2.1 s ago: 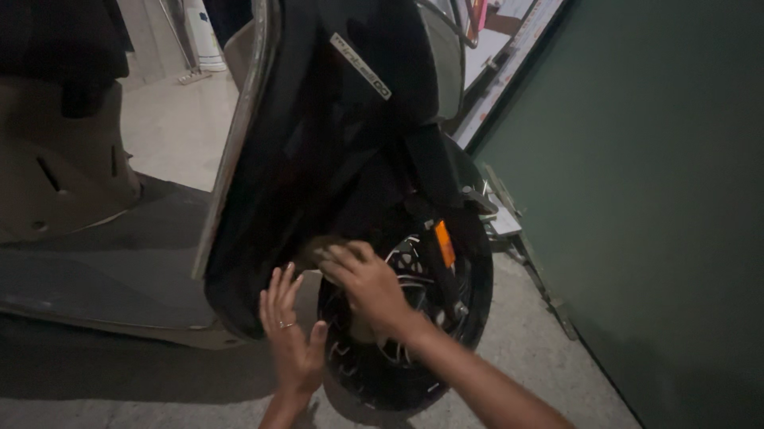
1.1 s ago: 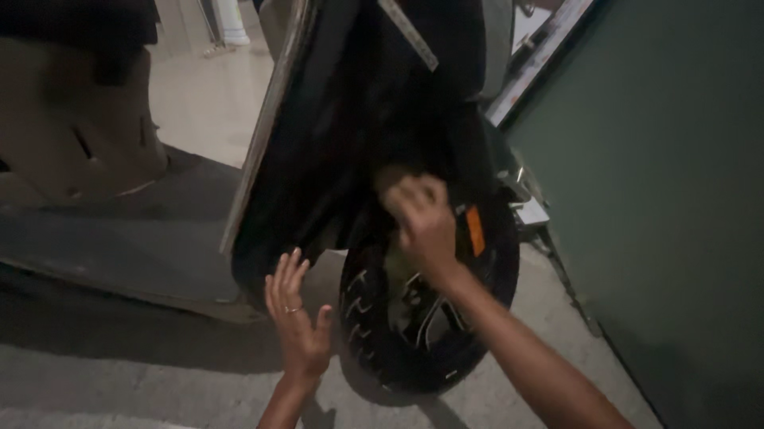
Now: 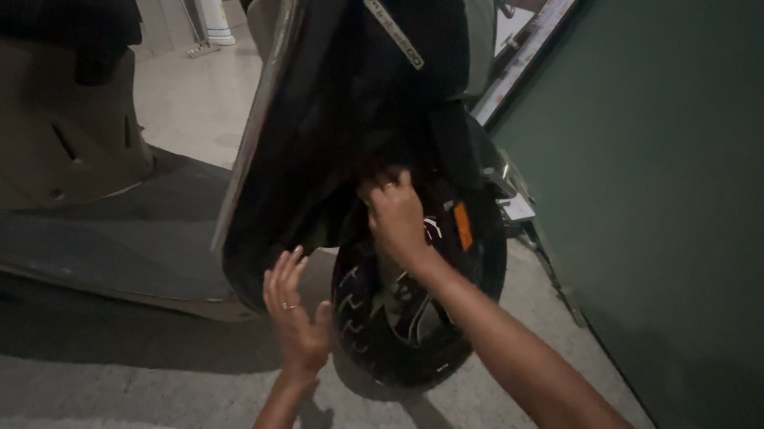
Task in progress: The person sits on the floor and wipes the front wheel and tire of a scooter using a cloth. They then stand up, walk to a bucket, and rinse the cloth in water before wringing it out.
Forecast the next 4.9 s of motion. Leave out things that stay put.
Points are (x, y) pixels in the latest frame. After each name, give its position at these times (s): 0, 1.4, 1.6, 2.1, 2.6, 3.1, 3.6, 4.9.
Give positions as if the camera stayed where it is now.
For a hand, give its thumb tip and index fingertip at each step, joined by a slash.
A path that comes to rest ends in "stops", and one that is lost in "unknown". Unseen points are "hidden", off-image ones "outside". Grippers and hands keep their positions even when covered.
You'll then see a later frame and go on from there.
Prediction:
olive green cloth: (384, 220) (409, 178) (372, 221) (392, 240) (410, 305) (458, 316) (478, 341) (435, 359)
left hand: (325, 299)/(302, 256) (351, 274)/(327, 239) (352, 276)/(328, 239) (343, 281)/(318, 242) (357, 285)/(335, 246) (446, 347)/(433, 317) (461, 339)/(455, 314) (414, 299)/(414, 299)
right hand: (378, 201)/(364, 182) (404, 210)/(400, 190) (386, 246)/(366, 224) (334, 242)/(332, 226) (422, 269)/(416, 247) (489, 285)/(465, 259) (503, 338)/(492, 304) (467, 334)/(466, 301)

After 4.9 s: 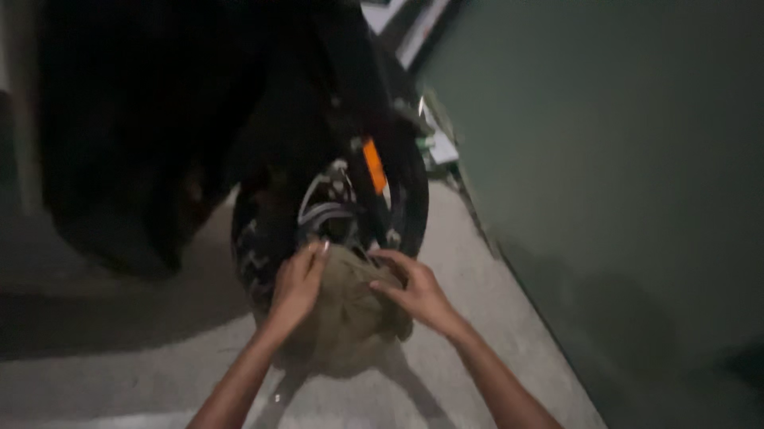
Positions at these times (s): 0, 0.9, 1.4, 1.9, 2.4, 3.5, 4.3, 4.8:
olive green cloth: (346, 310) (335, 157) (362, 224) (346, 215) (386, 240) (386, 162) (376, 190) (380, 185)
left hand: (323, 252)/(325, 251) (281, 228)/(280, 219) (287, 232)/(284, 222) (300, 238)/(296, 227) (297, 243)/(291, 232) (290, 246)/(288, 235) (298, 248)/(295, 238) (296, 254)/(293, 242)
right hand: (376, 281)/(375, 249) (341, 178)/(329, 157) (373, 237)/(354, 220) (367, 220)/(354, 199) (406, 242)/(398, 224) (372, 169)/(369, 163) (385, 149)/(365, 151) (380, 142)/(365, 141)

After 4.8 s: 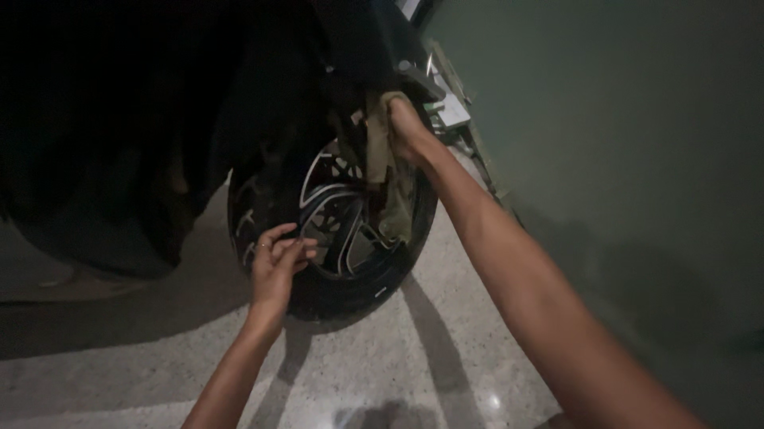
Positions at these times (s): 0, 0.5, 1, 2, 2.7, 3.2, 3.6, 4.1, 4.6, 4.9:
olive green cloth: (384, 155) (383, 160) (382, 159) (380, 151) (372, 156) (370, 162) (374, 161) (443, 228) (417, 307) (408, 307)
left hand: (296, 239)/(293, 225) (295, 230)/(293, 217) (289, 231)/(287, 216) (282, 222)/(286, 211) (285, 219)/(286, 211) (283, 221)/(288, 213) (283, 226)/(284, 213) (348, 238)/(350, 226) (398, 296)/(414, 244) (382, 285)/(384, 275)
right hand: (383, 105)/(365, 104) (383, 115)/(373, 113) (373, 87)/(360, 90) (369, 84)/(359, 99) (366, 97)/(359, 112) (361, 100)/(355, 112) (365, 90)/(358, 98) (477, 189)/(442, 193) (453, 230)/(431, 246) (452, 248)/(435, 256)

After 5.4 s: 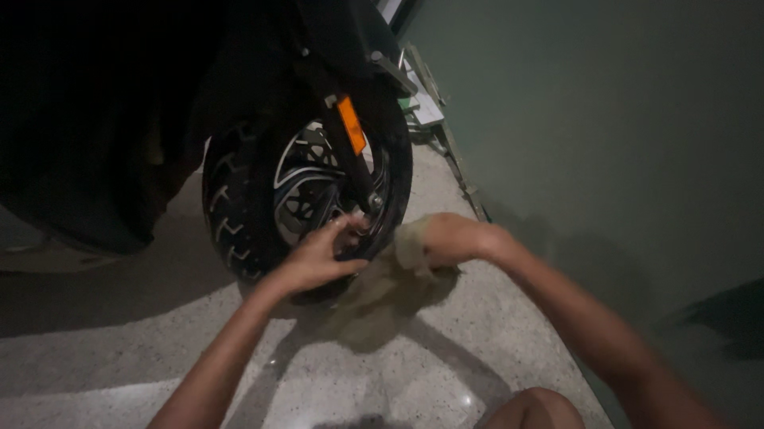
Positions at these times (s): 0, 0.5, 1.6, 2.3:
olive green cloth: (388, 290) (387, 288) (425, 269) (308, 112)
left hand: (366, 268)/(369, 223) (354, 266)/(349, 254) (338, 201)/(339, 210) (295, 161)/(299, 173)
right hand: (418, 261)/(403, 250) (440, 264)/(432, 246) (530, 166)/(494, 173) (319, 132)/(317, 107)

